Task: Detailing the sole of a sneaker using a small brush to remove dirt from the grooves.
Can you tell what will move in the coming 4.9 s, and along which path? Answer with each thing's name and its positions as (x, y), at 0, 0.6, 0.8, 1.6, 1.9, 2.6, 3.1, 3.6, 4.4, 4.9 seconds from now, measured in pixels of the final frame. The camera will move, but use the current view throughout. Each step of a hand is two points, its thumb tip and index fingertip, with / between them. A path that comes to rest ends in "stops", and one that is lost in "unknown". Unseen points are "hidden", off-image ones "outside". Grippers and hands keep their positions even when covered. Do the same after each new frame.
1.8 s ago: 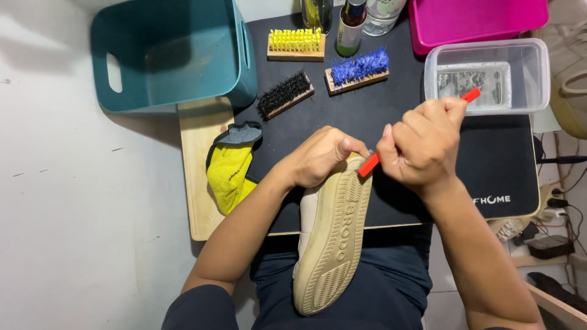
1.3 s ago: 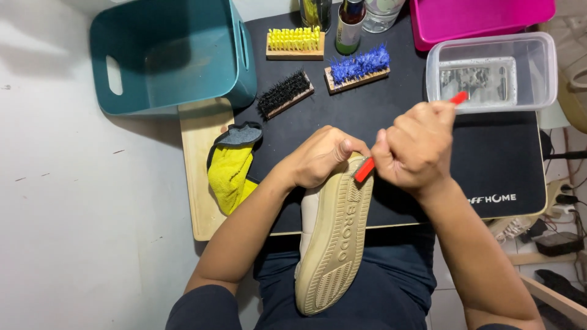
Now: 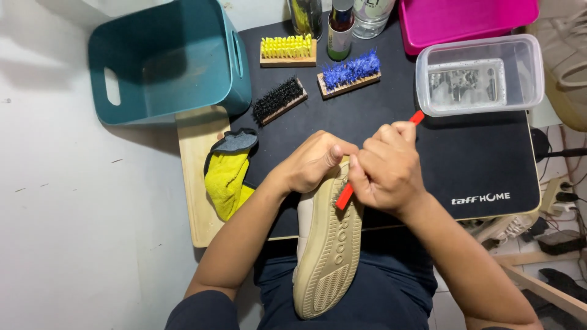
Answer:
beige sneaker with tan sole: (328, 238) (331, 238) (330, 238) (334, 235) (335, 232) (363, 211) (360, 215) (357, 227) (364, 234) (342, 188)
small red detailing brush: (381, 159) (385, 158) (379, 164) (389, 154) (428, 151) (453, 177) (452, 176) (448, 181) (393, 222) (393, 238)
left hand: (345, 144)/(352, 174) (352, 147)/(349, 179) (346, 144)/(349, 175) (343, 145)/(356, 176) (338, 139)/(368, 171) (322, 108)/(356, 138) (330, 115)/(354, 148) (328, 120)/(361, 142) (323, 170)/(366, 160) (242, 174)/(299, 127)
right hand: (352, 155)/(367, 175) (352, 154)/(367, 170) (343, 164)/(360, 176) (355, 150)/(370, 164) (407, 133)/(409, 156) (444, 152)/(444, 181) (435, 152)/(441, 181) (439, 175)/(432, 160) (387, 226)/(373, 177) (384, 236)/(369, 196)

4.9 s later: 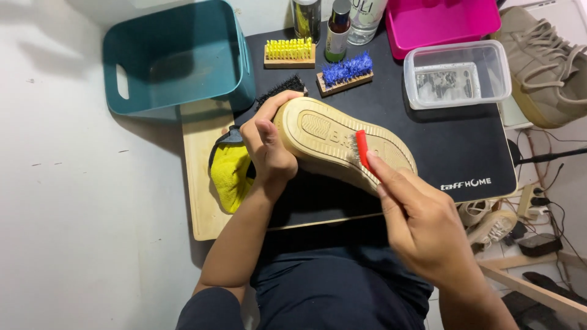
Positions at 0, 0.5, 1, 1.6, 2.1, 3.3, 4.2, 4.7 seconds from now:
beige sneaker with tan sole: (345, 147) (352, 159) (344, 162) (344, 166) (350, 164) (362, 161) (345, 166) (364, 167)
small red detailing brush: (391, 191) (339, 188) (325, 185) (332, 196) (332, 178) (342, 194) (391, 151) (386, 243)
left hand: (261, 125)/(303, 101) (279, 179)/(300, 120) (280, 186)/(295, 118) (287, 195)/(296, 121) (298, 193)/(302, 121) (301, 184)/(307, 120) (335, 211)/(302, 176) (358, 213)/(326, 184)
right hand: (383, 191)/(368, 155) (344, 202)/(316, 153) (328, 195)/(309, 146) (339, 206)/(316, 157) (332, 188)/(317, 142) (342, 203)/(322, 161) (386, 147)/(384, 124) (393, 244)/(362, 211)

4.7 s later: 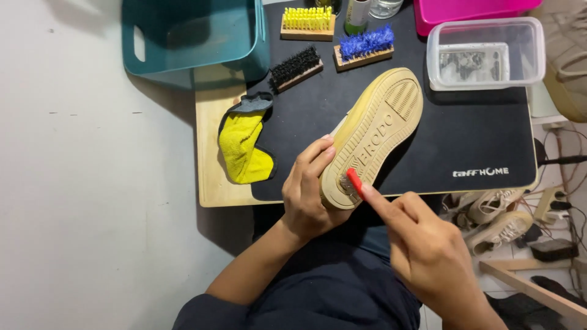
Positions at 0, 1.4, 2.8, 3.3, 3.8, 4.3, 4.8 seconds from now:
beige sneaker with tan sole: (371, 138) (381, 135) (380, 136) (381, 133) (380, 130) (337, 176) (364, 152)
small red detailing brush: (387, 218) (373, 225) (377, 234) (394, 237) (413, 231) (457, 204) (431, 124)
left hand: (361, 185)/(331, 153) (356, 188)/(336, 156) (359, 192)/(335, 157) (361, 186)/(333, 152) (367, 185)/(333, 149) (300, 213)/(318, 135) (340, 175)/(365, 108)
right hand: (394, 220)/(365, 184) (367, 223)/(357, 193) (373, 233)/(364, 201) (398, 256)/(375, 209) (421, 246)/(388, 204) (438, 202)/(434, 199) (400, 115)/(418, 142)

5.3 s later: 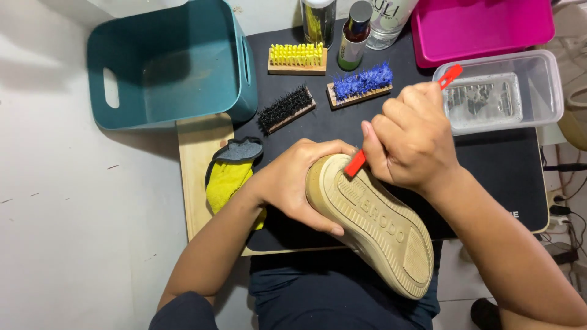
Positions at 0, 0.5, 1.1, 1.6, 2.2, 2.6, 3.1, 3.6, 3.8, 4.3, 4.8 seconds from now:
beige sneaker with tan sole: (371, 223) (372, 214) (375, 206) (374, 206) (376, 205) (377, 206) (378, 204) (378, 206) (378, 208) (374, 212) (373, 207)
small red detailing brush: (403, 121) (368, 128) (373, 120) (401, 108) (400, 121) (414, 125) (391, 137) (394, 126) (387, 132) (394, 128) (409, 143)
left hand: (342, 236)/(358, 169) (342, 210)/(346, 162) (338, 196)/(346, 153) (340, 194)/(351, 148) (343, 193)/(354, 146) (342, 196)/(353, 148) (344, 193)/(354, 148) (342, 195)/(353, 150) (341, 196)/(348, 153) (343, 198)/(350, 154) (338, 197)/(350, 151)
right hand: (364, 123)/(391, 142) (338, 129)/(360, 150) (343, 120)/(362, 141) (364, 106)/(382, 126) (364, 115)/(381, 137) (376, 116)/(397, 141) (356, 125)/(375, 151) (355, 120)/(377, 139) (351, 129)/(375, 149) (361, 114)/(378, 139) (371, 129)/(388, 152)

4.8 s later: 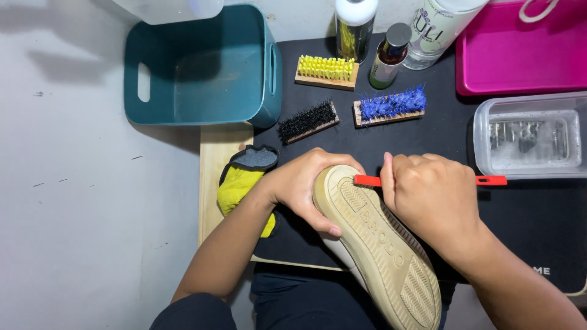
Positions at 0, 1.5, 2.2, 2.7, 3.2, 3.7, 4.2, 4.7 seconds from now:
beige sneaker with tan sole: (377, 248) (371, 268) (375, 270) (377, 268) (378, 269) (380, 267) (382, 267) (372, 274)
small red detailing brush: (429, 181) (403, 214) (397, 213) (394, 212) (401, 213) (408, 218) (415, 226) (459, 268)
left hand: (342, 231)/(362, 184) (332, 248)/(360, 199) (339, 247)/(370, 197) (339, 247)/(368, 197) (340, 248)/(368, 198) (344, 247)/(373, 197) (344, 245)/(370, 198) (328, 255)/(374, 201)
right hand: (389, 160)/(405, 186) (393, 223)/(359, 195) (390, 208)/(353, 192) (378, 207)/(351, 191) (378, 211)/(358, 191) (404, 214)/(363, 194) (392, 237)/(374, 195) (427, 260)/(422, 249)

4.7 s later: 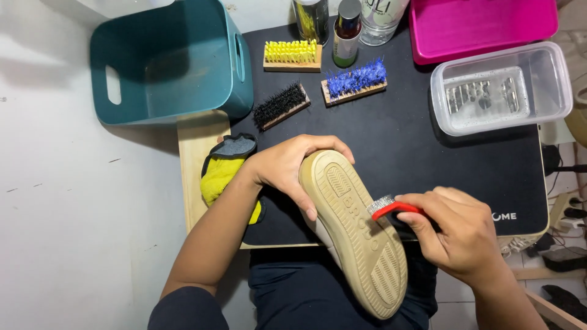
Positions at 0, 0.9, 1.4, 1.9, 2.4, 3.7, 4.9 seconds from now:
beige sneaker with tan sole: (354, 232) (343, 243) (341, 242) (342, 243) (344, 244) (347, 246) (372, 197)
small red detailing brush: (431, 214) (380, 136) (363, 151) (373, 140) (384, 125) (506, 172) (446, 213)
left hand: (311, 220)/(349, 166) (323, 214)/(349, 176) (326, 221)/(343, 182) (328, 221)/(338, 183) (331, 222)/(343, 187) (319, 223)/(345, 173) (340, 204)/(338, 138)
right hand: (402, 211)/(398, 204) (350, 135)/(368, 154) (333, 157)/(354, 171) (340, 145)/(362, 159) (349, 128)/(372, 146) (513, 172)/(495, 146) (436, 221)/(402, 189)

